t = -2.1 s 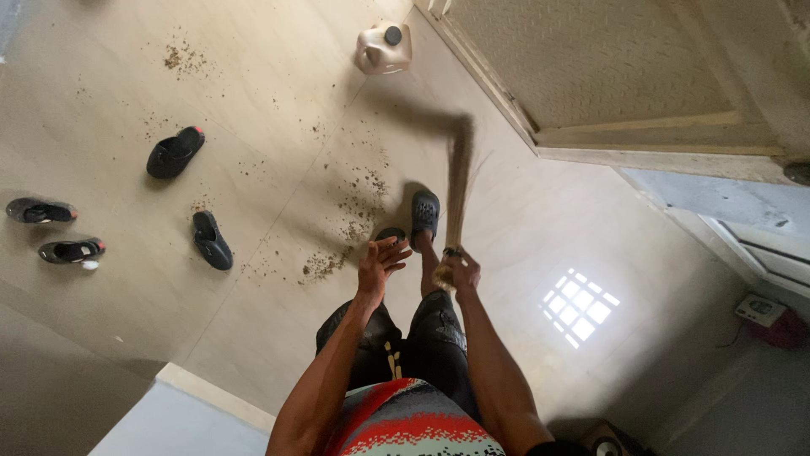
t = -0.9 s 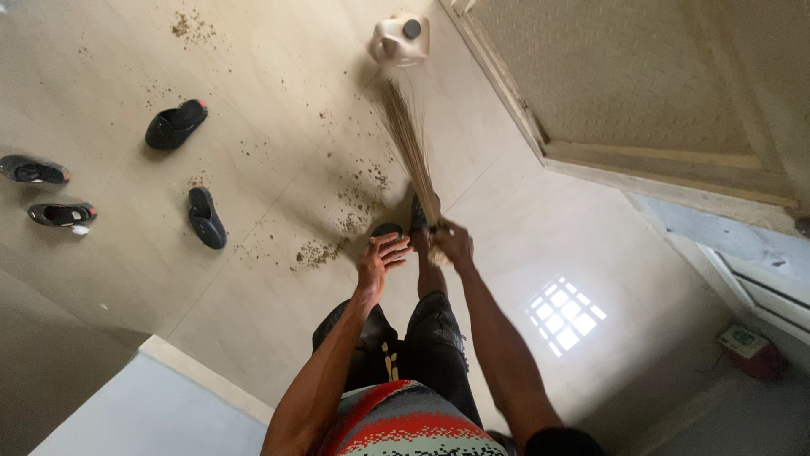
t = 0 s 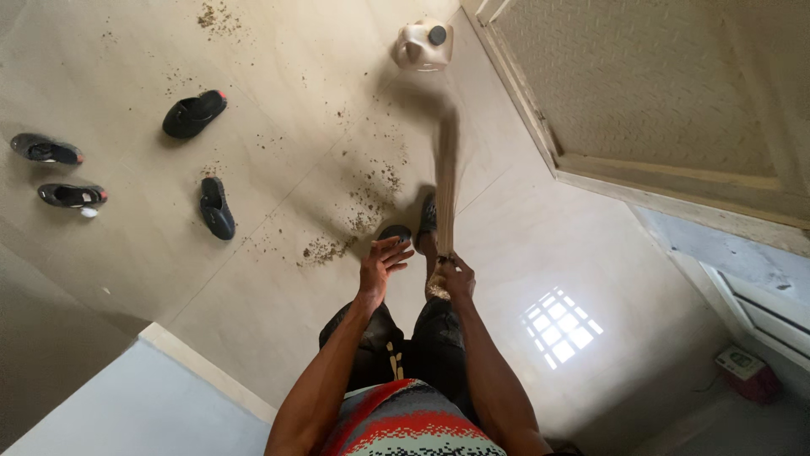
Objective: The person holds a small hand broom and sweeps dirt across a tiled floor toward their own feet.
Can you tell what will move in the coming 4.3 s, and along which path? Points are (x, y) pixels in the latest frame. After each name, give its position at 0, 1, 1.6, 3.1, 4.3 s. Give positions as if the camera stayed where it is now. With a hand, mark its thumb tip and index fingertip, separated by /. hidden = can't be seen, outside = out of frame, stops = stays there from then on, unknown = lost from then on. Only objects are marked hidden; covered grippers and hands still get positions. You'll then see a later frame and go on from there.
straw hand broom: (445, 203) (413, 198) (414, 197) (411, 241) (411, 222)
left hand: (374, 243)/(397, 237) (366, 252)/(390, 244) (373, 254)/(397, 244) (344, 292)/(372, 278) (339, 292)/(368, 279)
right hand: (440, 267)/(450, 250) (428, 260)/(432, 243) (433, 256)/(434, 239) (419, 297)/(426, 278) (416, 275)/(421, 260)

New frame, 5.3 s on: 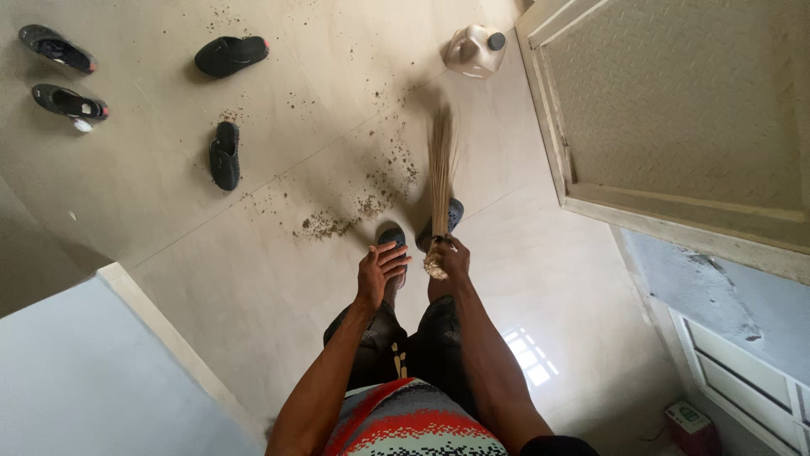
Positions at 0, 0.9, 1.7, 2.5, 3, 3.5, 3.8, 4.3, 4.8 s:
straw hand broom: (440, 193) (411, 241) (402, 258) (408, 257) (403, 241) (405, 224) (422, 231) (418, 215) (402, 158)
left hand: (369, 247)/(394, 243) (369, 259)/(391, 257) (374, 294)/(395, 289) (362, 296)/(384, 289) (364, 278)/(385, 274) (364, 264)/(384, 258) (360, 251)/(383, 248) (367, 240)/(391, 235) (402, 214)/(397, 204)
right hand: (437, 245)/(444, 232) (413, 287)/(417, 276) (406, 320)/(411, 305) (411, 320)/(418, 303) (407, 305)/(415, 288) (407, 278)/(415, 266) (415, 289)/(425, 274) (424, 276)/(430, 262) (425, 240)/(422, 225)

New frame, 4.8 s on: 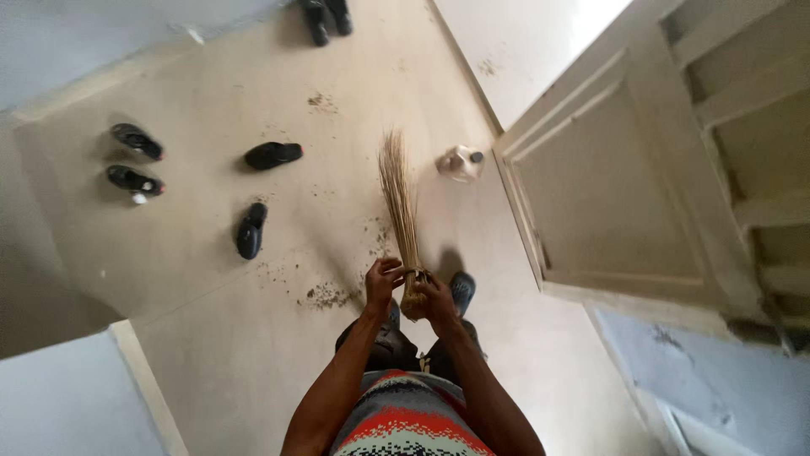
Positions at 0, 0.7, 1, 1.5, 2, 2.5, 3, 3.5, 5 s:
straw hand broom: (402, 223) (392, 158) (390, 177) (415, 239) (418, 270) (386, 246) (381, 280) (425, 326) (472, 332)
left hand: (400, 266)/(396, 260) (442, 221)/(418, 207) (438, 240)/(428, 229) (483, 298)/(472, 290) (496, 310)/(469, 315) (483, 252)/(458, 267) (477, 267)/(466, 276) (488, 285)/(472, 293) (520, 358)/(504, 340)
right hand: (416, 283)/(414, 275) (445, 231)/(436, 225) (440, 230)/(430, 228) (469, 275)/(464, 279) (474, 298)/(465, 297) (439, 261)/(445, 267) (447, 278)/(455, 277) (507, 277)/(468, 280) (504, 300)/(505, 301)

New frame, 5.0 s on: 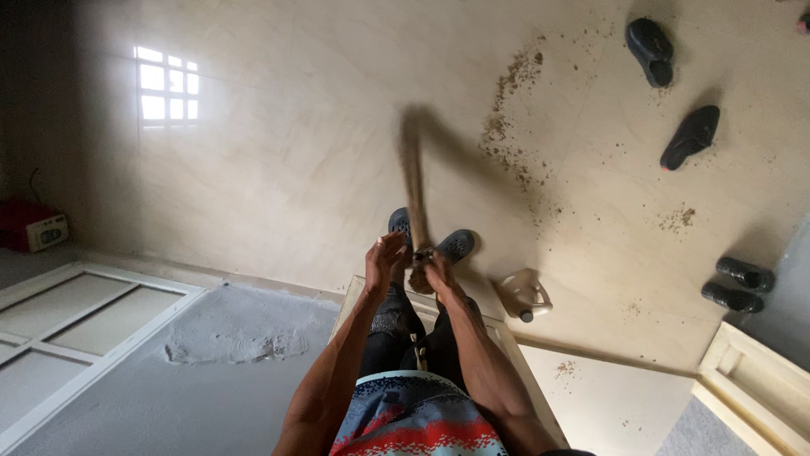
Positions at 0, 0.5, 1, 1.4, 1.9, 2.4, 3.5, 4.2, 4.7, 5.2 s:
straw hand broom: (414, 203) (469, 198) (466, 228) (509, 237) (530, 255) (538, 252) (497, 215) (485, 192) (508, 194) (529, 215)
left hand: (378, 239)/(396, 232) (385, 242)/(404, 240) (421, 251)/(434, 252) (456, 258)/(465, 260) (478, 262)/(481, 263) (479, 262)/(486, 261) (477, 247)/(483, 247) (459, 214)/(466, 220) (460, 215)/(466, 221) (462, 220)/(466, 226)
right hand: (423, 258)/(419, 257) (463, 257)/(464, 251) (469, 280)/(465, 273) (501, 300)/(501, 288) (521, 315)/(529, 306) (530, 307)/(532, 299) (502, 269)/(503, 266) (486, 248)/(489, 241) (499, 261)/(503, 256) (515, 276)/(524, 270)

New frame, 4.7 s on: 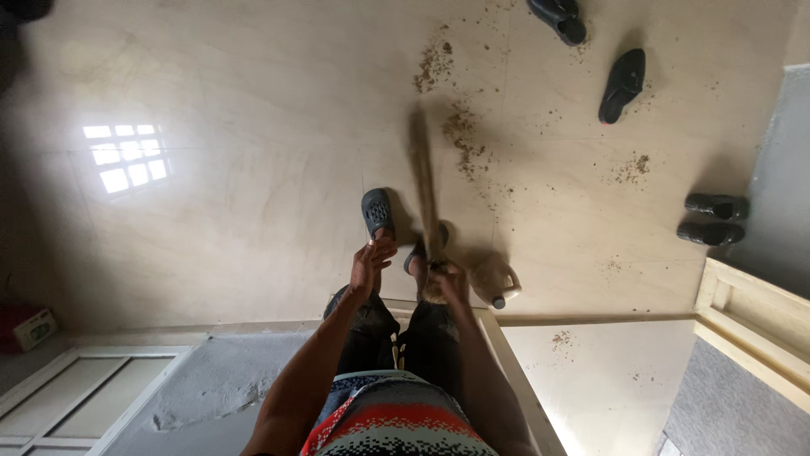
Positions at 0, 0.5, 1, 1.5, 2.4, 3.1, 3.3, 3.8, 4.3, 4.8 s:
straw hand broom: (427, 200) (452, 215) (451, 223) (449, 216) (359, 166) (405, 156) (377, 178) (438, 167) (458, 174) (425, 147)
left hand: (370, 239)/(387, 239) (375, 242)/(390, 242) (378, 245)/(392, 244) (366, 243)/(384, 242) (340, 227)/(356, 224) (340, 212)/(355, 209) (345, 208)/(362, 206) (361, 205)/(377, 205) (380, 192)/(394, 195) (388, 181)/(401, 186)
right hand: (431, 268)/(437, 261) (450, 279)/(461, 270) (450, 289)/(458, 275) (447, 276)/(450, 263) (381, 237)/(383, 231) (411, 228)/(412, 221) (394, 228)/(392, 220) (434, 234)/(439, 224) (451, 236)/(459, 225) (432, 200)/(432, 194)

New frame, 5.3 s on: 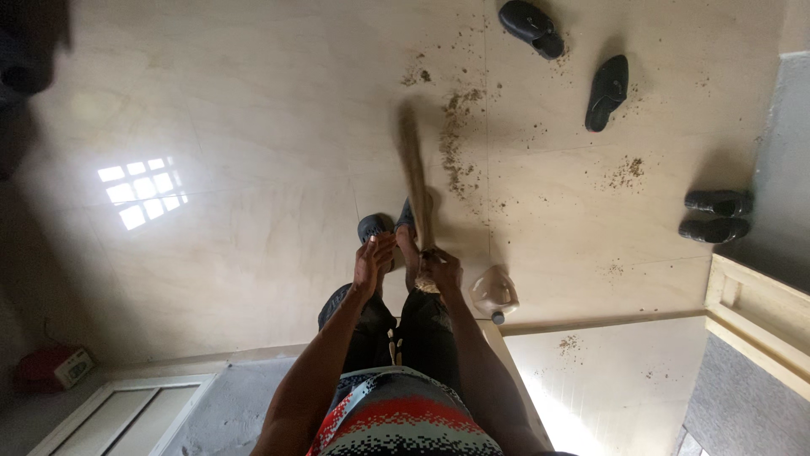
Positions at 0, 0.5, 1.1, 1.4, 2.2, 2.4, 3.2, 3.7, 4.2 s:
straw hand broom: (419, 196) (424, 189) (434, 164) (414, 180) (408, 175) (440, 160) (431, 133) (410, 146) (375, 128)
left hand: (372, 236)/(388, 234) (372, 236)/(388, 235) (365, 233)/(381, 231) (377, 229)/(394, 226) (385, 214)/(401, 212) (376, 207)/(391, 206) (357, 174)/(374, 180) (361, 170)/(380, 177) (351, 167)/(373, 173)
right hand: (427, 255)/(430, 247) (433, 254)/(433, 247) (433, 224)/(434, 220) (424, 238)/(427, 230) (428, 224)/(430, 219) (444, 211)/(445, 204) (430, 182)/(428, 178) (414, 201)/(423, 194) (394, 180)/(397, 170)

